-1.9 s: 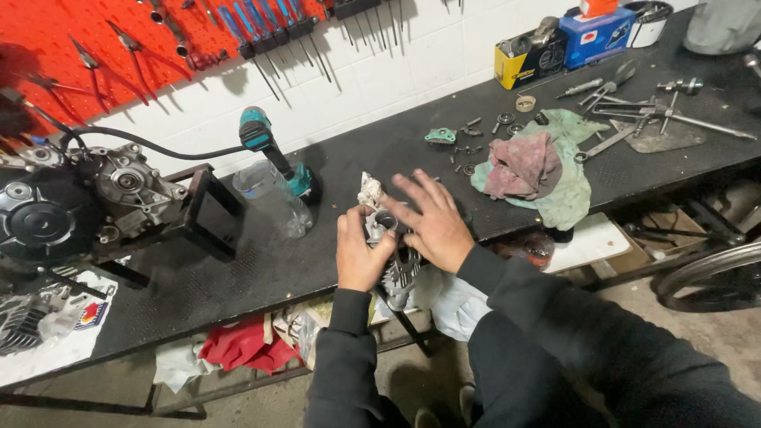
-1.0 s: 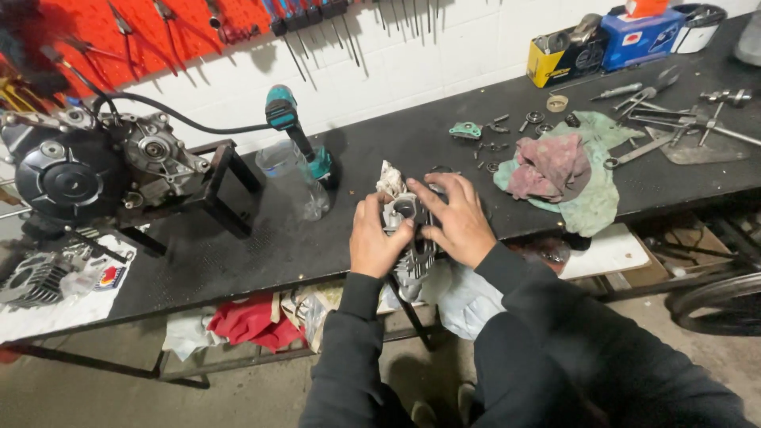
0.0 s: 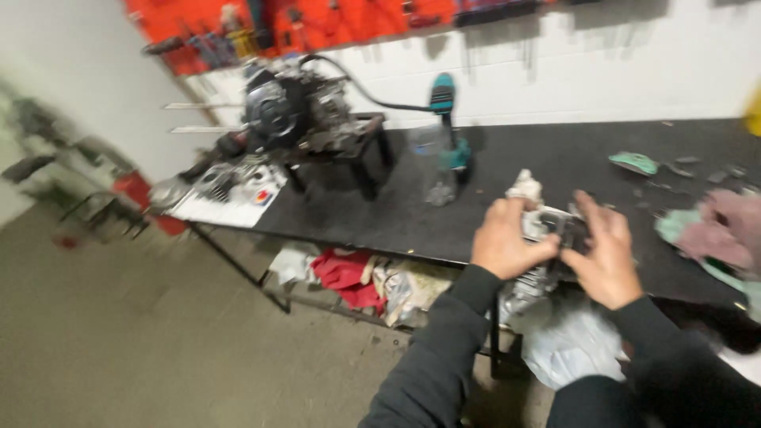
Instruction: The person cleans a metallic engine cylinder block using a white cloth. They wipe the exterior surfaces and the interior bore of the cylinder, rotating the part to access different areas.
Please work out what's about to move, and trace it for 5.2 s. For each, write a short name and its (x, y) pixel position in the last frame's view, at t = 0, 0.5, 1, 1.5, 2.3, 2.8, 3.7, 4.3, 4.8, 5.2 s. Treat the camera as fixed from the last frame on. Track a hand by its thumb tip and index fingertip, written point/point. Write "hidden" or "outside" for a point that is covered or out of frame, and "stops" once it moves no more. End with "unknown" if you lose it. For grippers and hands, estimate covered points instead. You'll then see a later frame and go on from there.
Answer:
finned metal engine cylinder block: (542, 256) (526, 251) stops
right hand: (565, 253)/(580, 195) (544, 242)/(543, 186) (547, 243)/(548, 198) (554, 240)/(538, 201) (552, 242)/(561, 185) (556, 243)/(543, 199) (548, 242)/(542, 197) (548, 248)/(552, 193) (548, 245)/(547, 200) (551, 244)/(559, 186)

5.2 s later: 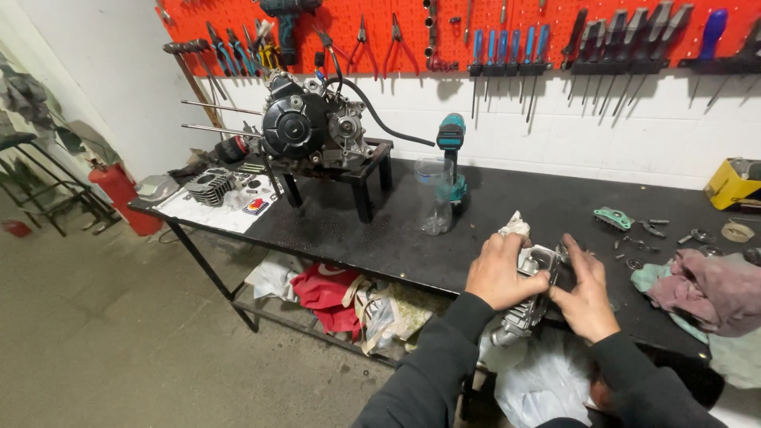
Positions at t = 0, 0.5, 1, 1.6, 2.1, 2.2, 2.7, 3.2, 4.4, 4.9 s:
right hand: (549, 288)/(563, 234) (552, 286)/(547, 241) (547, 292)/(558, 241) (546, 294)/(559, 241) (550, 298)/(558, 247) (551, 294)/(557, 244) (552, 289)/(543, 246) (544, 294)/(553, 244) (548, 292)/(558, 244) (548, 283)/(535, 242)

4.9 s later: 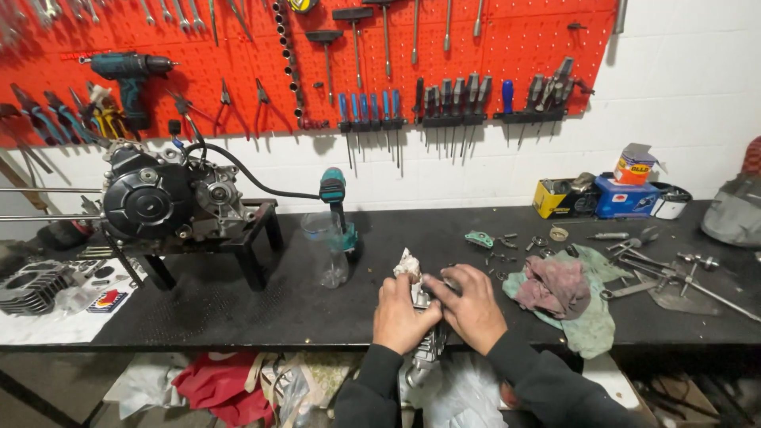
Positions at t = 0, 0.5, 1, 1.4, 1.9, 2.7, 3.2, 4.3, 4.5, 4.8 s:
left hand: (437, 305)/(412, 281) (437, 305)/(414, 281) (436, 304)/(414, 281) (438, 306)/(413, 279) (443, 317)/(411, 282) (441, 316)/(396, 287) (440, 319)/(396, 289) (442, 323)/(400, 290) stops
right hand: (447, 308)/(428, 274) (447, 314)/(446, 262) (446, 310)/(430, 274) (446, 314)/(441, 273) (453, 318)/(449, 266) (445, 317)/(448, 273) (445, 317)/(440, 272) (447, 316)/(429, 288) (441, 322)/(444, 274) (441, 321)/(440, 274)

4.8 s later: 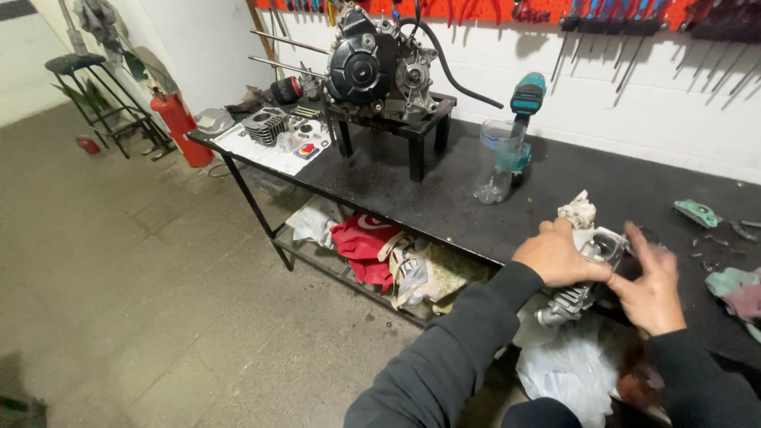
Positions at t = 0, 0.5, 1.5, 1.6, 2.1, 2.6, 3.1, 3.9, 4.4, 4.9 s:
right hand: (603, 277)/(629, 227) (620, 277)/(623, 224) (620, 274)/(629, 220) (607, 278)/(635, 225) (611, 272)/(596, 237) (606, 275)/(638, 226) (612, 274)/(636, 220) (607, 274)/(645, 220) (616, 272)/(621, 222) (614, 272)/(599, 238)

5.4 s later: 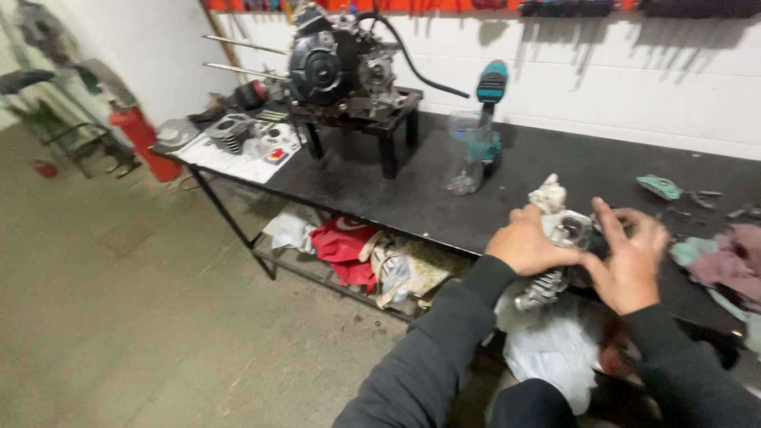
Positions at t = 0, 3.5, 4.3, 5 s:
finned metal engine cylinder block: (555, 258) (533, 252) (533, 251) (520, 244)
stained white cloth: (548, 194) (548, 194) (548, 194) (538, 181)
left hand: (578, 258)/(533, 213) (554, 253)/(514, 204) (551, 255)/(515, 210) (515, 245)/(491, 210)

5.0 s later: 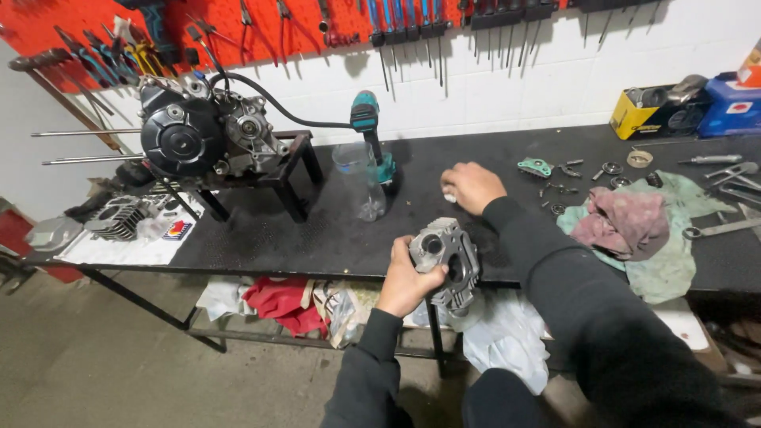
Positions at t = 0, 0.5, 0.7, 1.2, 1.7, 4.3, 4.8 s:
finned metal engine cylinder block: (447, 262) (444, 258) (444, 255) (443, 249) (442, 253) (483, 249) (458, 250)
stained white cloth: (449, 193) (463, 259) (458, 249) (475, 232) (490, 222) hidden (456, 194)
left hand: (442, 266)/(413, 236) (440, 251)/(413, 233) (441, 250)/(412, 233) (438, 247)/(411, 233) (428, 246)/(408, 236) (489, 241)/(457, 210) (466, 250)/(429, 220)
right hand: (448, 191)/(448, 187) (468, 260)/(460, 237) (460, 257)/(461, 241) (473, 235)/(475, 218) (498, 212)/(493, 208) unknown

